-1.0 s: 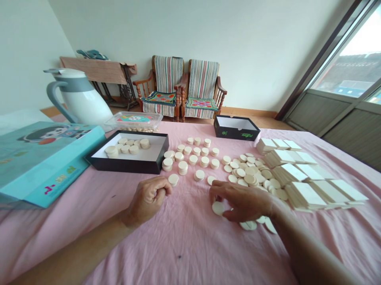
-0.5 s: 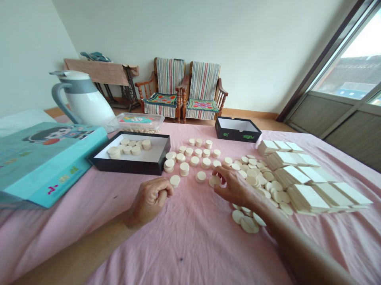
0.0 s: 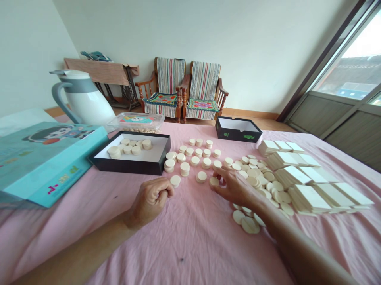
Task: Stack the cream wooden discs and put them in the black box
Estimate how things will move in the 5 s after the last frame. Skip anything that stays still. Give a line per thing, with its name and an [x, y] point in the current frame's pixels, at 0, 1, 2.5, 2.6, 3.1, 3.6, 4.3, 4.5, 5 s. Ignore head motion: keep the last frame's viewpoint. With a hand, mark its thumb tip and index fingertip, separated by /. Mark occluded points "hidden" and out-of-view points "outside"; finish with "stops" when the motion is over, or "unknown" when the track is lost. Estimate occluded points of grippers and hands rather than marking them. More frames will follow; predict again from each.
cream wooden disc: hidden hidden [222, 178] [218, 177] [218, 179] [214, 181] stops
cream wooden disc: hidden hidden hidden hidden hidden hidden [236, 180] [235, 181] [223, 177]
left hand: [163, 189]/[170, 199] [165, 190]/[171, 201] [191, 206]/[201, 216] stops
right hand: [216, 184]/[216, 181] [214, 184]/[210, 190] [225, 183]/[218, 180] [222, 182]/[215, 177] [217, 181]/[220, 180] [210, 185]/[218, 179] [240, 182]/[231, 179] [242, 183]/[232, 181] [230, 182]/[224, 178]

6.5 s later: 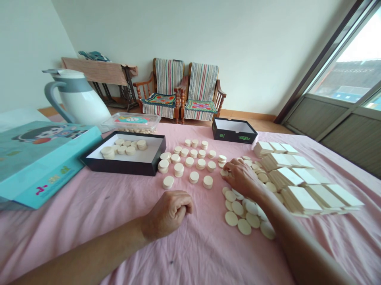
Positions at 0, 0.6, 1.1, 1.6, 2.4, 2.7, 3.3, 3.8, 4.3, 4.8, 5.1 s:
cream wooden disc: [224, 173] [217, 180] stops
right hand: [224, 174]/[224, 172] [224, 175]/[221, 171] [224, 162]/[218, 151] [222, 163]/[217, 154] [227, 164]/[224, 156] [238, 176]/[237, 173] [238, 178]/[233, 173] [236, 179]/[233, 173] [217, 183]/[215, 177] [235, 178]/[235, 176] [232, 176]/[230, 173]

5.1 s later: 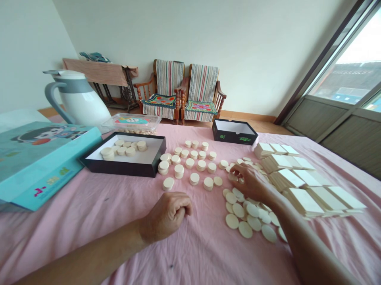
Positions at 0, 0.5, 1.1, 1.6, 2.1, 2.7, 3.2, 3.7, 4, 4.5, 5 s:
left hand: [179, 209]/[187, 218] [179, 208]/[187, 218] [179, 209]/[187, 219] [179, 209]/[187, 219] [179, 209]/[189, 219] [180, 208]/[189, 218] [179, 206]/[189, 215] [179, 202]/[187, 213] stops
right hand: [233, 177]/[231, 174] [220, 178]/[226, 183] [222, 182]/[220, 176] [226, 183]/[219, 176] [220, 188]/[211, 184] [206, 185]/[205, 181] [229, 167]/[228, 170] [226, 169]/[226, 175] [238, 163]/[239, 160] [243, 164]/[241, 159] [244, 159]/[239, 156]

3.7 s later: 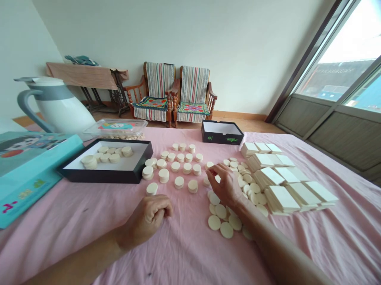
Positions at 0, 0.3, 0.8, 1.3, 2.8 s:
right hand: [208, 172]/[208, 178] [221, 165]/[222, 162] [228, 166]/[227, 161] [229, 160]/[225, 157] [226, 166]/[223, 159]

